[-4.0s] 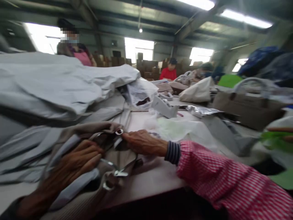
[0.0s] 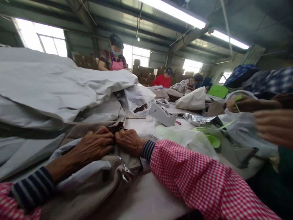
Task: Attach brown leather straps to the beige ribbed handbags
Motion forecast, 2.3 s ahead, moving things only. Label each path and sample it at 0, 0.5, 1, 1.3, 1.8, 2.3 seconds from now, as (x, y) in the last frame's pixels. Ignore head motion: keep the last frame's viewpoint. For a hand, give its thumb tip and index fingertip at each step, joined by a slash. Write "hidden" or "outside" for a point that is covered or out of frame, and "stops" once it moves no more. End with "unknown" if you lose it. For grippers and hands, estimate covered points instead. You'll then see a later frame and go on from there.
beige ribbed handbag: (96, 174) (100, 173) (104, 176) (101, 172) (100, 182) (96, 186)
right hand: (117, 138)/(119, 140) (124, 148)/(127, 150) (126, 152)/(124, 152) (128, 156)/(123, 155) (129, 155)/(125, 157) (127, 154)/(121, 153)

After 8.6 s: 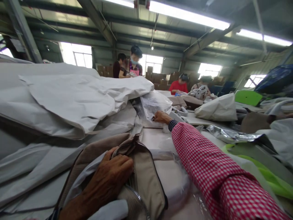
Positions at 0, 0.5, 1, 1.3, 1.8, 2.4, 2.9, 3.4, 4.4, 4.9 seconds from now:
beige ribbed handbag: (117, 186) (115, 188) (113, 207) (117, 196) (117, 192) (120, 191) (119, 195) (116, 203) (113, 211) (110, 214)
coiled brown leather strap: (154, 119) (158, 121) (151, 140) (151, 140) (151, 140) (152, 141) (160, 131) (167, 161) (168, 165) (167, 167)
left hand: (129, 165)/(131, 172) (129, 165)/(127, 174) (130, 167)/(131, 175) (134, 147)/(138, 152) (132, 148)/(130, 153) (131, 149)/(131, 153) (130, 150)/(130, 153) (131, 150)/(130, 154) stops
right hand: (152, 121)/(155, 120) (155, 119)/(156, 119) (143, 210)/(143, 202) (145, 219)/(145, 205) (158, 170)/(155, 172) (149, 137)/(149, 134) (165, 125)/(164, 126) (169, 150)/(165, 150) (158, 195)/(159, 199) (163, 200)/(160, 202)

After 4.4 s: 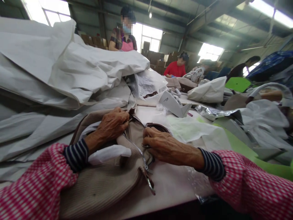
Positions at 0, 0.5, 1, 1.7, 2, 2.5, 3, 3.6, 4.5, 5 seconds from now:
beige ribbed handbag: (112, 162) (110, 163) (112, 157) (114, 153) (112, 155) (112, 154) (112, 156) (112, 159) (112, 165) (111, 163)
coiled brown leather strap: (158, 131) (157, 132) (155, 135) (158, 139) (158, 139) (158, 139) (158, 139) (158, 139) (157, 140) (152, 140)
right hand: (148, 150)/(148, 152) (152, 152)/(149, 153) (146, 143)/(150, 146) (146, 125)/(146, 124) (165, 122)/(164, 120) (164, 119)/(164, 122) (168, 155)/(167, 156) (164, 126)/(168, 130) (153, 128)/(150, 132) (146, 137)/(143, 141)

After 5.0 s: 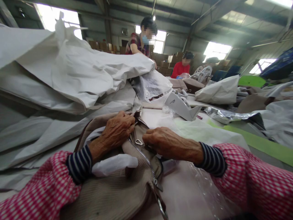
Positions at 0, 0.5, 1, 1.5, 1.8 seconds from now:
coiled brown leather strap: (160, 147) (163, 144) (166, 134) (166, 137) (165, 139)
right hand: (154, 143)/(151, 147) (147, 137)/(151, 142) (139, 128)/(140, 129) stops

